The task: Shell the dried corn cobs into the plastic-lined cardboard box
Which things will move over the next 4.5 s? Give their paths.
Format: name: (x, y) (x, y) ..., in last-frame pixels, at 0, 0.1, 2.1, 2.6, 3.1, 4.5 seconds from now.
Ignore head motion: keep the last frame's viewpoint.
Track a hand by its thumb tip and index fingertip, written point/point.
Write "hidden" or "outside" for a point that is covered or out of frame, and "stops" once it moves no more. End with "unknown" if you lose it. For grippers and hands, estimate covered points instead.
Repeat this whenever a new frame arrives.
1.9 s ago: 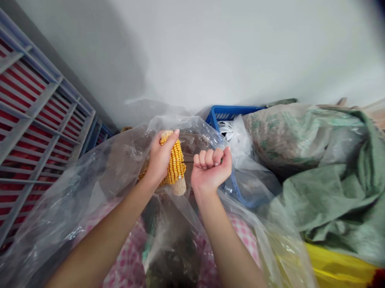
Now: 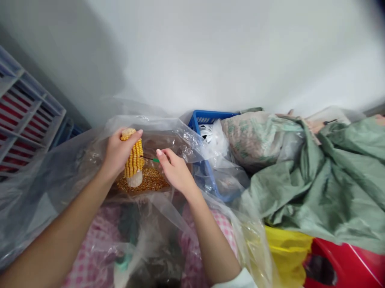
partly shelled yellow corn cob: (134, 157) (135, 157) (109, 153) (116, 149) (120, 161) (137, 162)
small green-handled screwdriver: (155, 161) (158, 162) hidden hidden hidden (157, 169)
left hand: (144, 130)/(137, 136) (144, 130)/(137, 137) (124, 131)/(117, 136) (128, 129)/(123, 135) (124, 128)/(125, 133) (142, 135)/(137, 140)

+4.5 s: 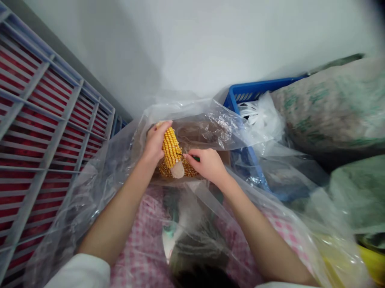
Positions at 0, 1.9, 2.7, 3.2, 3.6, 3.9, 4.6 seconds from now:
partly shelled yellow corn cob: (171, 150) hidden (179, 152) (177, 147) (170, 147) (177, 147) (178, 148)
small green-handled screwdriver: (191, 157) (202, 153) (194, 164) (193, 155) (192, 157) (190, 159) (199, 153)
right hand: (185, 155)/(188, 162) (199, 154)/(197, 162) (192, 161)/(195, 169) (195, 158)/(194, 161) (188, 156)/(191, 167) (191, 160)/(194, 166) (195, 152)/(196, 164)

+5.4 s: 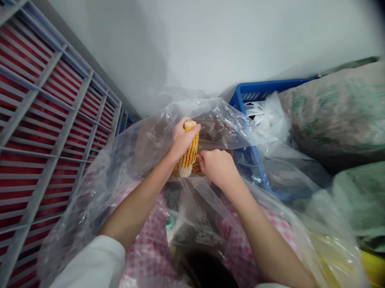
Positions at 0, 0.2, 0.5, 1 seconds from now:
partly shelled yellow corn cob: (189, 149) (192, 149) (181, 146) (183, 147)
left hand: (199, 126)/(195, 127) (203, 128)/(198, 128) (186, 115)/(182, 119) (192, 119)/(188, 122)

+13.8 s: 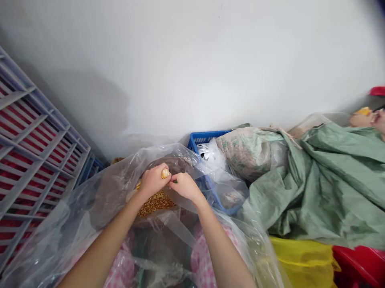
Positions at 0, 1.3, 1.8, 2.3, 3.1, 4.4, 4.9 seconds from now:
partly shelled yellow corn cob: (154, 180) (147, 168) (153, 166) (156, 165) (159, 166) (158, 178) (154, 175)
small green-handled screwdriver: (173, 182) hidden hidden (180, 168) (173, 175) (167, 168) (165, 168)
left hand: (168, 173)/(166, 171) (125, 149)/(125, 151) (126, 148)/(132, 149) (138, 151)/(148, 150) (148, 154)/(146, 154) (150, 153)/(149, 153) unknown
right hand: (170, 182)/(168, 187) (179, 160)/(177, 166) (180, 159)/(172, 169) (172, 164)/(173, 170) (157, 177)/(172, 178) (160, 168)/(158, 170) (159, 169)/(155, 169)

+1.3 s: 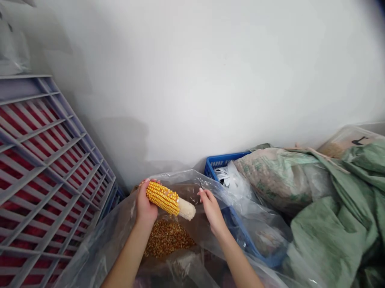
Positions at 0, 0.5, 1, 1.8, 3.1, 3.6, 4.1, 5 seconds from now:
partly shelled yellow corn cob: (169, 200) (175, 198) (178, 196) (181, 197) (181, 212) (177, 209) (178, 212) (182, 214)
small green-handled screwdriver: hidden hidden (203, 200) (196, 207) (189, 200) (187, 199) (188, 201) (193, 203)
left hand: (149, 180)/(149, 181) (151, 179)/(156, 179) (160, 181)/(169, 179) (170, 184)/(167, 183) (172, 184)/(170, 183) unknown
right hand: (201, 190)/(199, 197) (202, 190)/(194, 201) (195, 196)/(195, 202) (180, 211)/(194, 211) (182, 200)/(179, 201) (182, 202)/(177, 200) (182, 202)/(179, 204) (188, 199)/(187, 206)

